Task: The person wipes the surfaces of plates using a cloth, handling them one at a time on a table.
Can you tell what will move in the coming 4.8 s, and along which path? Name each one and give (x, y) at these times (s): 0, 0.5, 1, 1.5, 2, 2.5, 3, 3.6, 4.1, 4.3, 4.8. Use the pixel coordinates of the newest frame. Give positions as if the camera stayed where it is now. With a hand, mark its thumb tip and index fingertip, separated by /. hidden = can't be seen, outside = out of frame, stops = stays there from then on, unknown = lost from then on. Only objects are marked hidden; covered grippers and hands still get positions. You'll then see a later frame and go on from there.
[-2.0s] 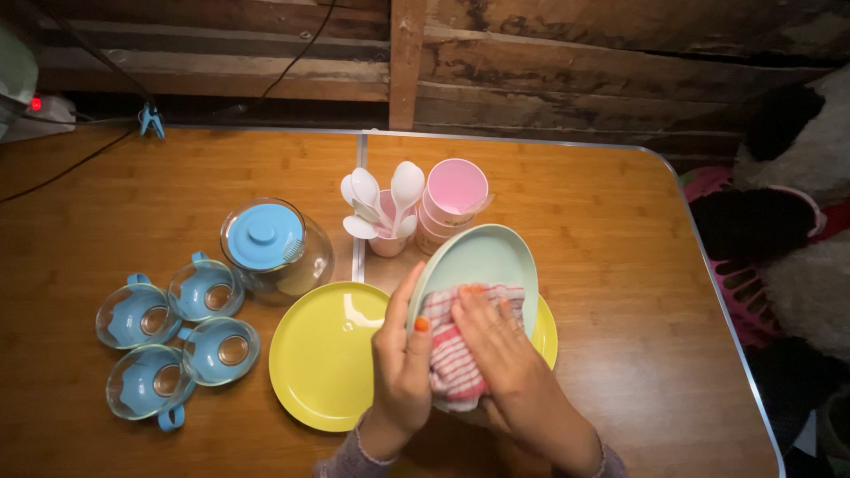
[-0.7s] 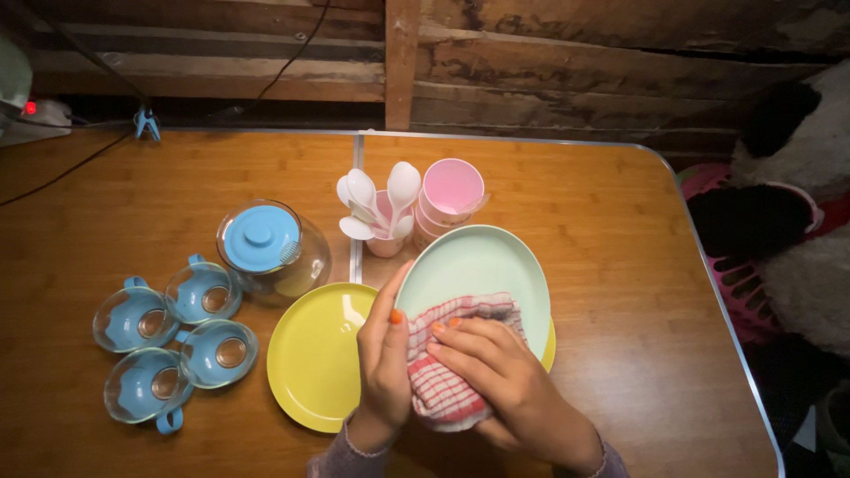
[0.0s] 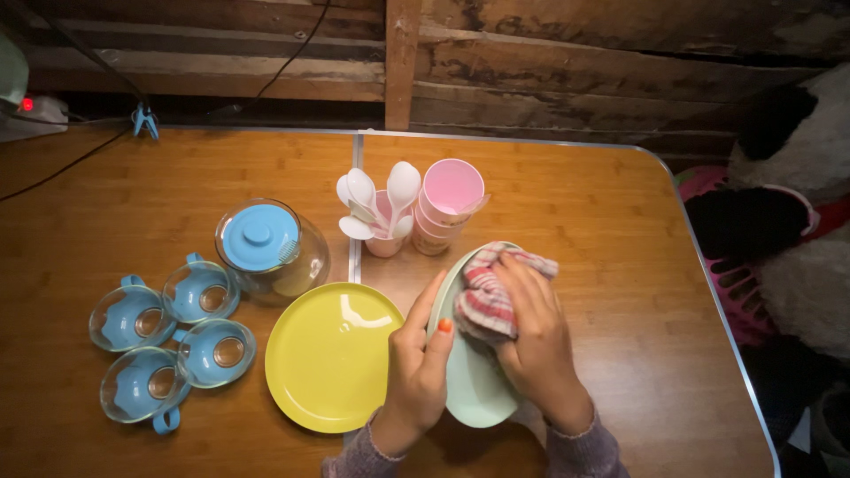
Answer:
mint green plate: (478, 336) (471, 321) (473, 307) (488, 326) (484, 314) (497, 347) (489, 373) (511, 371) (487, 375) (488, 375) (491, 345)
red and white checked cloth: (497, 292) (507, 333) (491, 404) (548, 298) (476, 373) (549, 294) (522, 313) (570, 314) (514, 309) (518, 313) (556, 297)
left hand: (448, 321)/(445, 273) (435, 329)/(425, 273) (412, 318)/(413, 268) (422, 307)/(436, 267) (410, 296)/(429, 261) (449, 316)/(461, 277) (473, 364)/(486, 304) (477, 378)/(482, 322) (482, 352)/(477, 300) (491, 361)/(483, 306) (462, 376)/(454, 303)
right hand: (502, 329)/(497, 266) (504, 336)/(518, 316) (491, 417)/(469, 384) (555, 315)/(543, 285) (478, 394)/(446, 367) (552, 314)/(566, 265) (491, 321)/(530, 266) (546, 302)/(572, 275) (481, 347)/(495, 296) (485, 346)/(506, 298) (532, 302)/(572, 245)

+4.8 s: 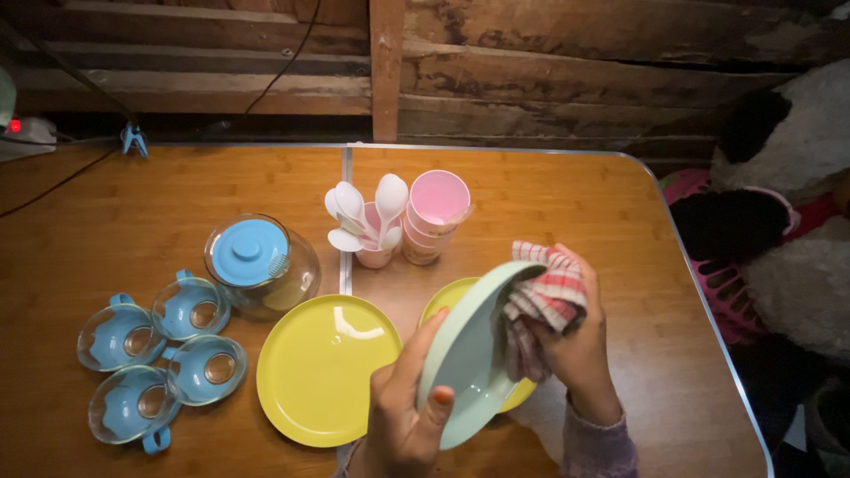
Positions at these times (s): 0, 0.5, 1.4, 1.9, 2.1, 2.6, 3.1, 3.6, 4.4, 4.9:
mint green plate: (478, 353) (498, 376) (494, 393) (501, 386) (498, 369) (487, 365) (481, 365) (481, 364) (470, 320) (464, 364)
red and white checked cloth: (543, 303) (583, 327) (533, 373) (566, 352) (588, 320) (570, 323) (517, 335) (521, 338) (542, 308) (522, 318)
left hand: (449, 385)/(441, 313) (465, 402)/(472, 338) (471, 434)/(488, 356) (469, 432)/(480, 364) (447, 410)/(455, 355) (441, 400)/(438, 326) (449, 381)/(467, 329) (454, 382)/(469, 329) (417, 337)/(426, 305) (432, 351)/(443, 332)
right hand: (520, 309)/(557, 252) (554, 310)/(591, 286) (491, 387)/(525, 341) (533, 357)/(566, 301) (555, 313)/(557, 280) (554, 306)/(570, 295) (479, 349)/(515, 298) (492, 335)/(520, 293) (521, 296)/(543, 267) (499, 333)/(516, 282)

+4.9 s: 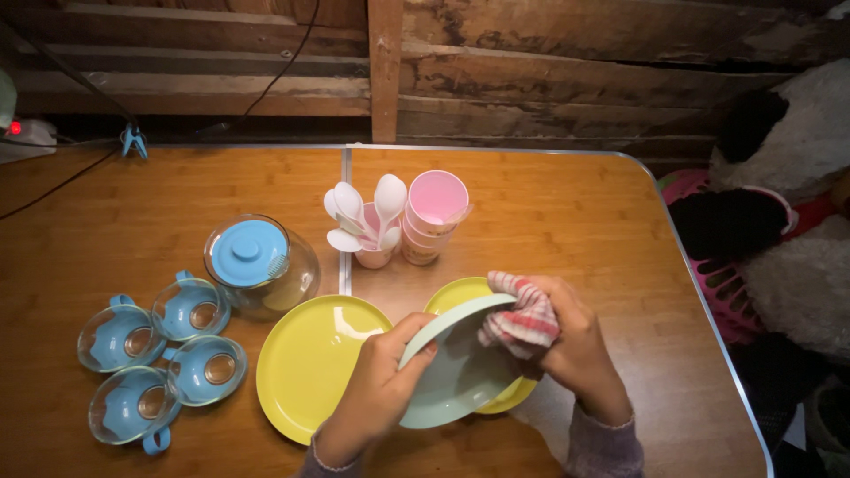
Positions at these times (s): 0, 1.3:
mint green plate: (464, 362) (463, 332)
red and white checked cloth: (521, 317) (538, 307)
left hand: (431, 350)/(442, 331) (403, 322)/(426, 305)
right hand: (498, 332)/(515, 281) (520, 297)/(540, 264)

